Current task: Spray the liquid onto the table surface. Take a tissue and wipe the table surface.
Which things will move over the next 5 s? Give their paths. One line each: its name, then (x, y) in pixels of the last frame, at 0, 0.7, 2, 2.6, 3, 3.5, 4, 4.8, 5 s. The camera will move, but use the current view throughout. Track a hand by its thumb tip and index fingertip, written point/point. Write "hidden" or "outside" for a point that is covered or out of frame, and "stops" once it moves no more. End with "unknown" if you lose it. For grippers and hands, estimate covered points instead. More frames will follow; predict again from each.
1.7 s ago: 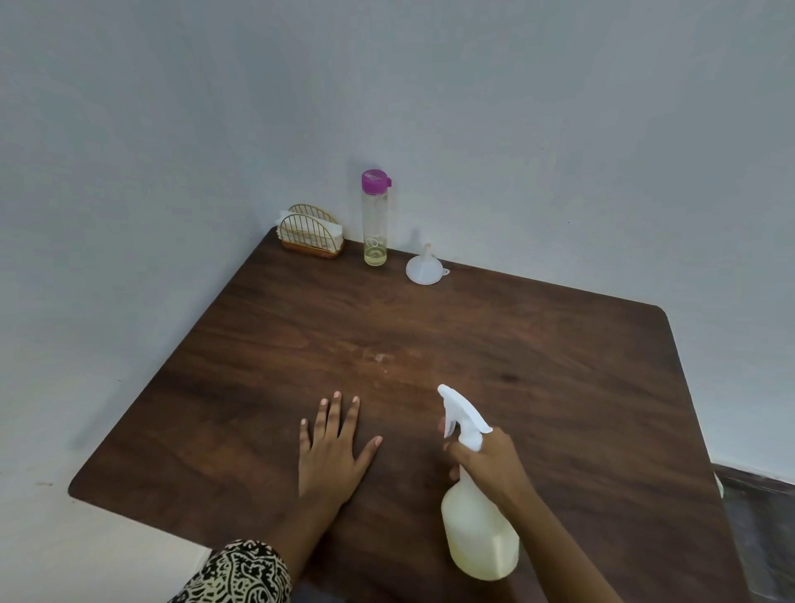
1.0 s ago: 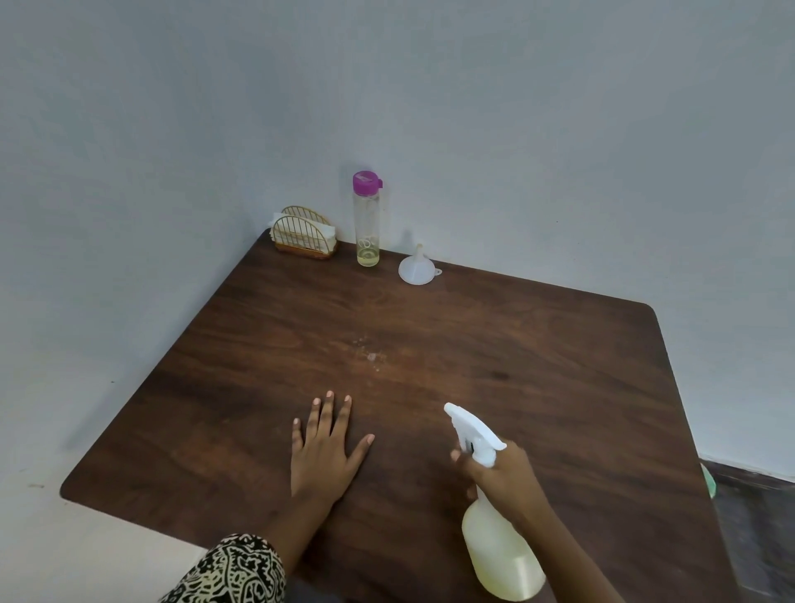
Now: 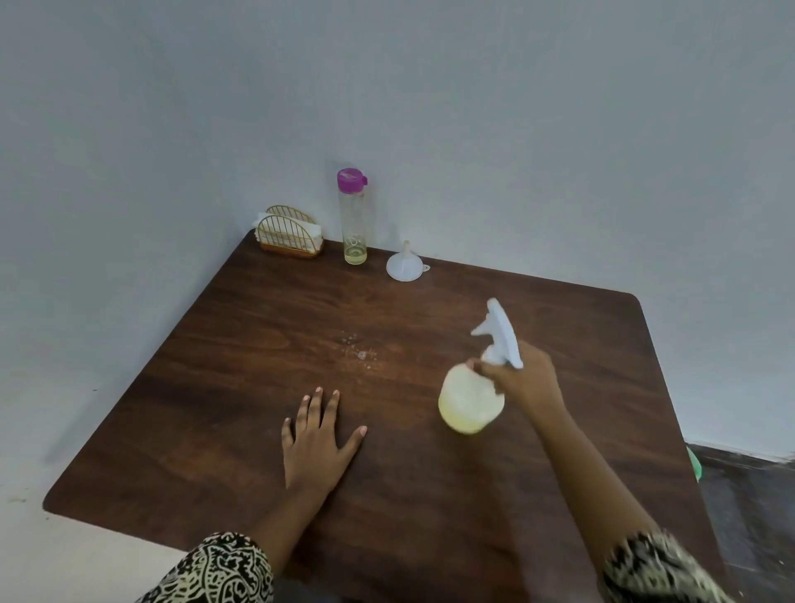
white spray bottle with yellow liquid: (479, 379) (472, 250) stops
folded white tissue: hidden hidden hidden hidden (294, 211) (295, 209) (287, 193) (390, 362) (441, 425)
left hand: (360, 426)/(332, 390) (357, 413)/(324, 387) (296, 236)/(275, 204) (287, 221)/(290, 201) (287, 220)/(290, 200) (283, 224)/(285, 199) (286, 205)/(279, 179) (379, 364)/(380, 367) (431, 431)/(433, 437)
right hand: (470, 364)/(488, 364) (465, 236)/(481, 227) (322, 220)/(318, 217) (325, 223)/(322, 223) (308, 200)/(306, 199) (299, 189)/(298, 190) (282, 171)/(284, 175) (412, 314)/(408, 316) (451, 377)/(448, 376)

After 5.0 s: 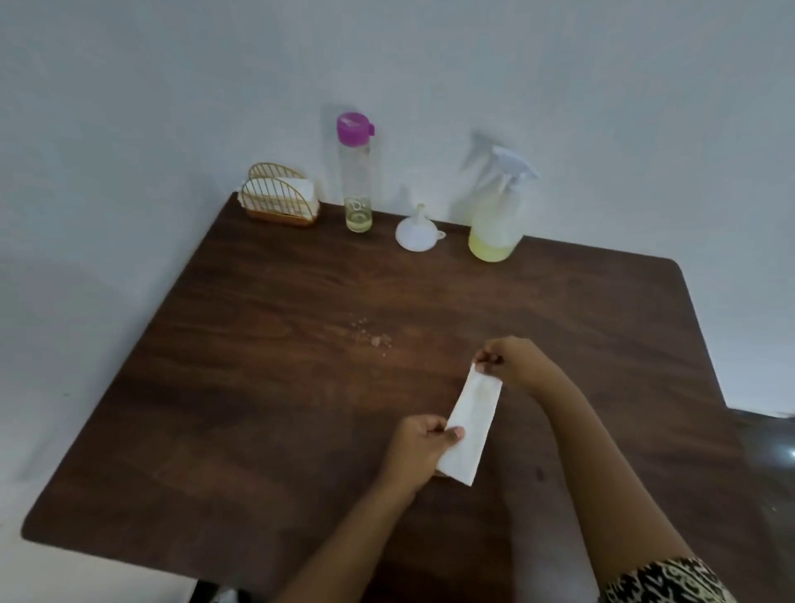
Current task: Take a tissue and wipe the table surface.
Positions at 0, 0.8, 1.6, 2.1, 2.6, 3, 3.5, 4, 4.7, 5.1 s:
folded white tissue: (471, 423) (498, 393) (506, 437) (503, 437) (489, 350) (486, 328) (494, 315) (437, 330) (384, 356) (354, 375)
left hand: (462, 432)/(464, 437) (318, 401)/(282, 375) (316, 400)/(281, 376) (316, 400)/(281, 375) (309, 388)/(279, 363) (279, 350)/(247, 327) stops
right hand: (480, 366)/(476, 365) (453, 419)/(492, 386) (462, 478)/(502, 433) (450, 474)/(491, 438) (440, 365)/(487, 345) (437, 340)/(481, 321) (453, 325)/(495, 311) (388, 346)/(436, 326) (338, 386)/(382, 352) (302, 415)/(346, 374)

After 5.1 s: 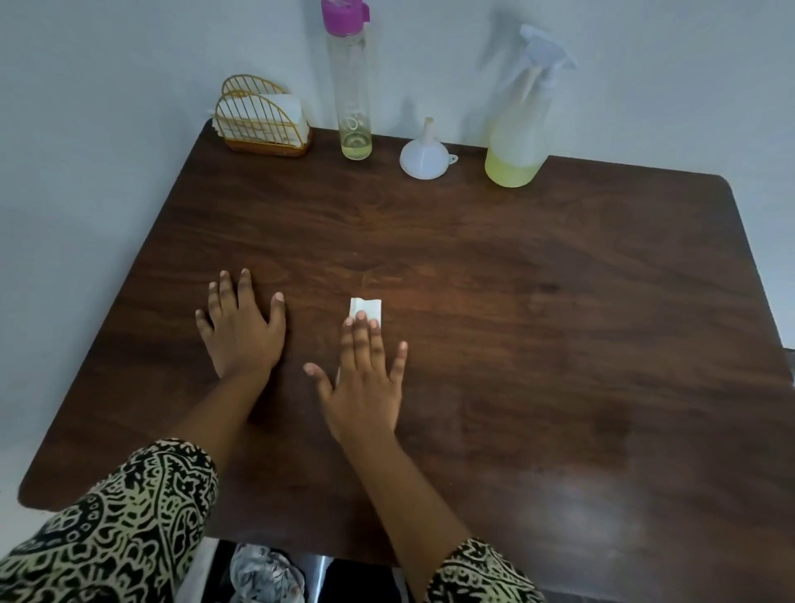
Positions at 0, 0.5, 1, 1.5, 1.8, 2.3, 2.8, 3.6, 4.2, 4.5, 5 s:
folded white tissue: (364, 320) (393, 351) (447, 271) (399, 222) (387, 208) (368, 193) (300, 183) (341, 237) (261, 274) (351, 293) (339, 336)
left hand: (274, 296)/(239, 274) (274, 297)/(241, 273) (257, 284)/(232, 262) (232, 265)/(207, 245) (234, 265)/(206, 239) (235, 265)/(207, 241) (191, 269)/(170, 246) (179, 317)/(165, 290) (158, 364)/(147, 333) stops
right hand: (309, 364)/(355, 318) (344, 391)/(394, 348) (399, 289)/(451, 266) (344, 237)/(393, 217) (344, 219)/(391, 199) (325, 202)/(375, 187) (253, 200)/(297, 177) (296, 257)/(343, 230) (204, 307)/(255, 269) (299, 316)/(356, 286) (277, 368)/(338, 331)

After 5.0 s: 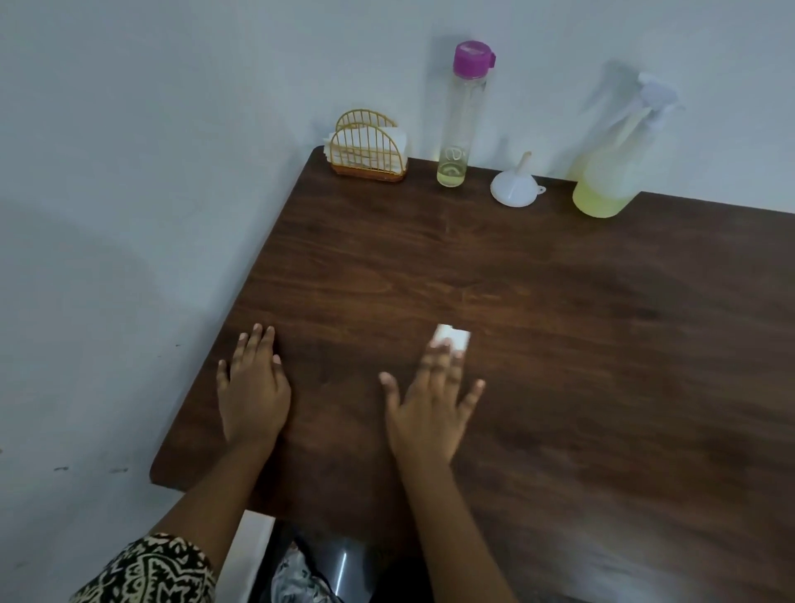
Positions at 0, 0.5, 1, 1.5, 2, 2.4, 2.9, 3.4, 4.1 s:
folded white tissue: (448, 346) (496, 342) (522, 282) (532, 238) (481, 225) (499, 303) (618, 397) outside outside
left hand: (272, 358)/(265, 329) (362, 337)/(353, 305) (437, 299)/(426, 267) (449, 297)/(432, 268) (446, 296)/(424, 272) (446, 301)/(433, 275) (576, 364)/(559, 371) outside outside
right hand: (390, 371)/(446, 341) (438, 365)/(492, 342) (471, 304)/(515, 280) (491, 253)/(528, 233) (450, 246)/(476, 221) (487, 334)/(488, 297) (643, 394)/(621, 391) outside outside

